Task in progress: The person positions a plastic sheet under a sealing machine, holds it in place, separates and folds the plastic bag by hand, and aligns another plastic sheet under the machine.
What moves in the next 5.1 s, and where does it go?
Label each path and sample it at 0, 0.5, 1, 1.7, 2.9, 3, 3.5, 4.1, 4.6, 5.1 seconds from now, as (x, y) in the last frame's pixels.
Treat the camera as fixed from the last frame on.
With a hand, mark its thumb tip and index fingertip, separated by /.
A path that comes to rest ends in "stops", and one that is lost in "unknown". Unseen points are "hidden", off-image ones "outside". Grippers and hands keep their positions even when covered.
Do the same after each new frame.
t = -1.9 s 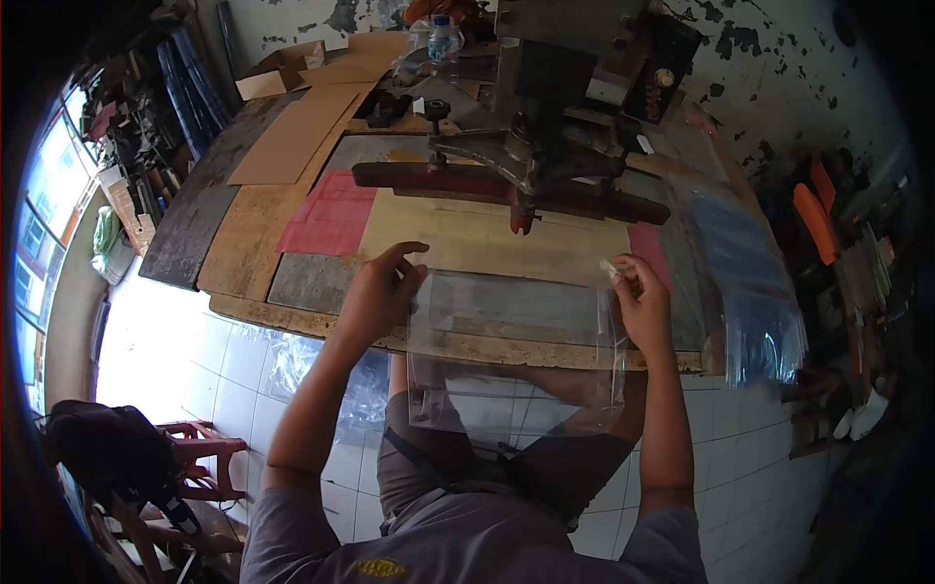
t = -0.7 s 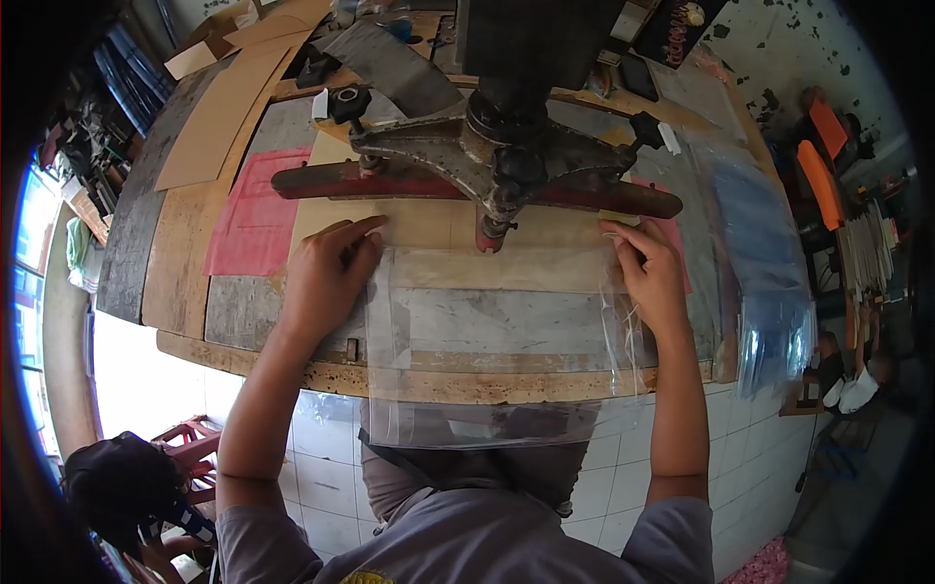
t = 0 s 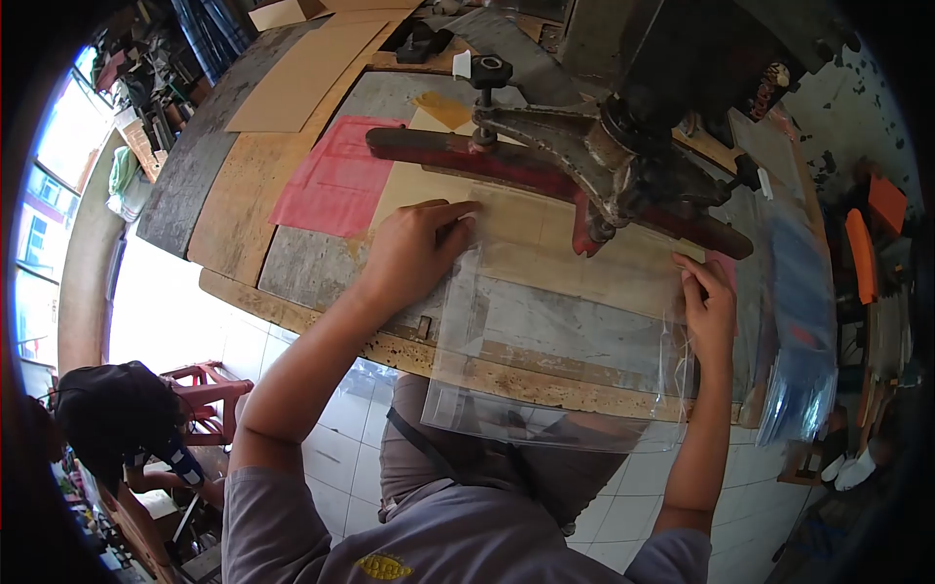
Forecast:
left hand: (467, 228)/(471, 205) (464, 224)/(469, 204) (465, 221)/(470, 202) (469, 221)/(468, 204) (470, 229)/(473, 210) (472, 234)/(475, 217) (421, 295)/(427, 268) (401, 339)/(347, 339) stops
right hand: (688, 274)/(680, 254) (688, 272)/(680, 252) (687, 271)/(679, 254) (688, 273)/(680, 254) (690, 276)/(688, 258) (692, 277)/(688, 259) (698, 348)/(702, 323) (650, 432)/(697, 406) (659, 430)/(695, 404) (646, 434)/(694, 403)

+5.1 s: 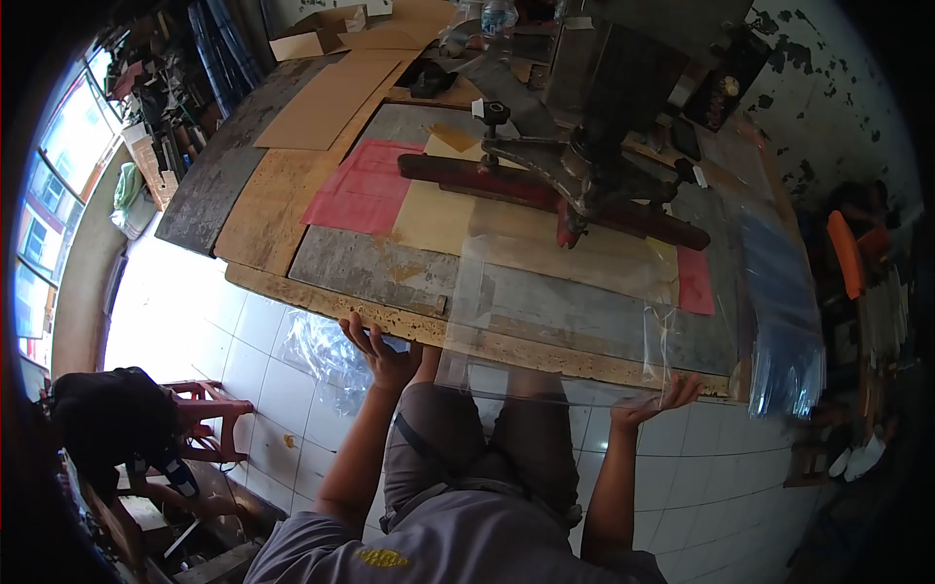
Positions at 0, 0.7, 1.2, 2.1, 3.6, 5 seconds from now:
clear plastic bag: (562, 310) (562, 310) (562, 310) (562, 312) (557, 358) (562, 386)
left hand: (416, 331)/(371, 324) (418, 330)/(369, 325) (391, 345)/(370, 320) (475, 248)/(486, 224) (465, 295)/(461, 272) (437, 284)/(457, 276)
right hand: (638, 404)/(678, 373) (645, 400)/(678, 373) (686, 402)/(695, 370) (659, 264)/(655, 251) (686, 332)/(687, 317) (726, 359)/(715, 350)

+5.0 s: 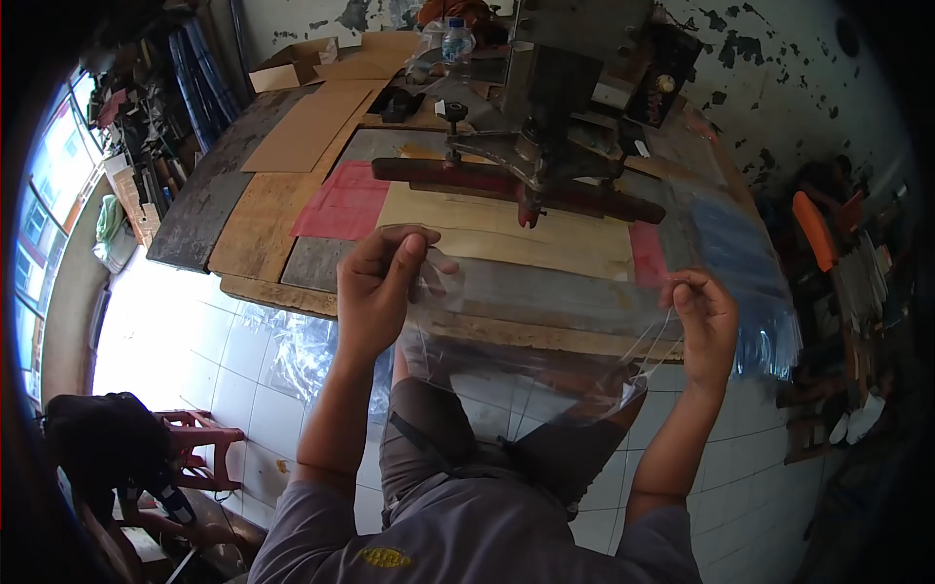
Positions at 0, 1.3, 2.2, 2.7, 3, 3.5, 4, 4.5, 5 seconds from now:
clear plastic bag: (535, 339) (527, 319) (518, 326) (519, 303) (518, 306) (519, 307) (522, 306) stops
left hand: (416, 238)/(432, 237) (405, 210)/(416, 203) (439, 231)/(434, 221) (447, 212)/(448, 204) stops
right hand: (677, 284)/(667, 283) (666, 253)/(658, 250) (606, 252)/(606, 256) (594, 233)/(599, 233) (594, 234)/(599, 232) (602, 239)/(598, 232) (606, 233)/(602, 226) stops

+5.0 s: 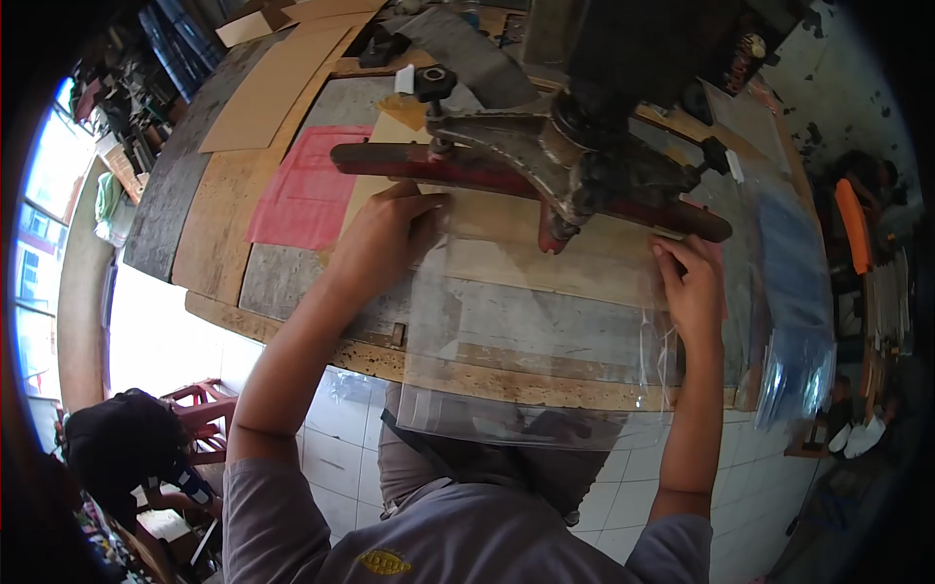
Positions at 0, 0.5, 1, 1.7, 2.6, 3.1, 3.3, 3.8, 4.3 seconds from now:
left hand: (434, 217)/(443, 200) (435, 214)/(447, 197) (432, 220)/(439, 203) (433, 220)/(438, 211) (367, 330)/(355, 286) (381, 343)/(325, 349) stops
right hand: (660, 250)/(658, 238) (661, 247)/(659, 234) (660, 251)/(657, 236) (657, 254)/(655, 238) (692, 355)/(695, 327) (662, 416)/(679, 376) stops

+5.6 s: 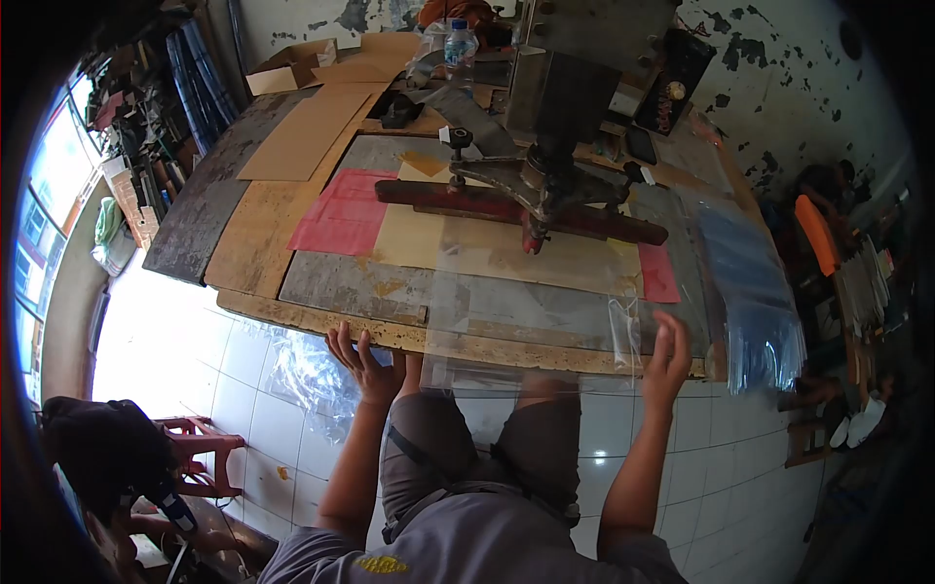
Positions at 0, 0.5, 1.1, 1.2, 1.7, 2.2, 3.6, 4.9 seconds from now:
clear plastic bag: (533, 310) (533, 309) (550, 369) (551, 374) (551, 397) (548, 388) (580, 472) (552, 475)
left hand: (395, 342)/(364, 330) (388, 352)/(366, 332) (452, 304)/(428, 258) (463, 303)/(438, 254) (442, 308)/(404, 243) (442, 328)/(409, 257) (475, 427)/(454, 367) (535, 454)/(530, 437)
right hand: (664, 327)/(661, 313) (622, 265)/(623, 257) (672, 334)/(676, 310) (680, 338)/(684, 314) (705, 350)/(707, 324) (700, 349)/(704, 325) (758, 418)/(751, 386) (717, 448)/(715, 410)

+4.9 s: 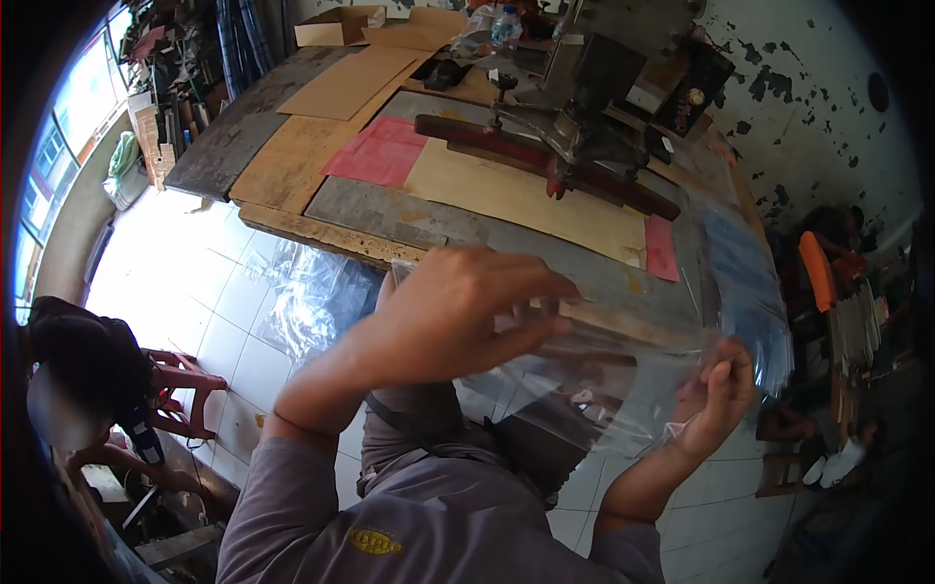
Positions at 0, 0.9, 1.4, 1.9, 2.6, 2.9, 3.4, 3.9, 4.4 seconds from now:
clear plastic bag: (570, 365) (574, 344) (557, 354) (529, 226) (543, 305) (544, 309) (547, 303) (598, 333) (602, 341)
left hand: (559, 329)/(554, 313) (551, 333)/(554, 322) (544, 342)/(537, 326) (443, 258)/(436, 253) (481, 321)/(469, 325) (464, 306)/(453, 287) (477, 315)/(467, 311) (550, 371)/(527, 341) (575, 343)/(562, 249)
right hand: (724, 366)/(718, 338) (638, 359)/(654, 334) (627, 339)/(628, 335) (692, 396)/(735, 369) (609, 390)/(631, 374) (625, 396)/(635, 387) (568, 392)/(579, 354) (548, 379)/(558, 305) (539, 345)/(554, 304)

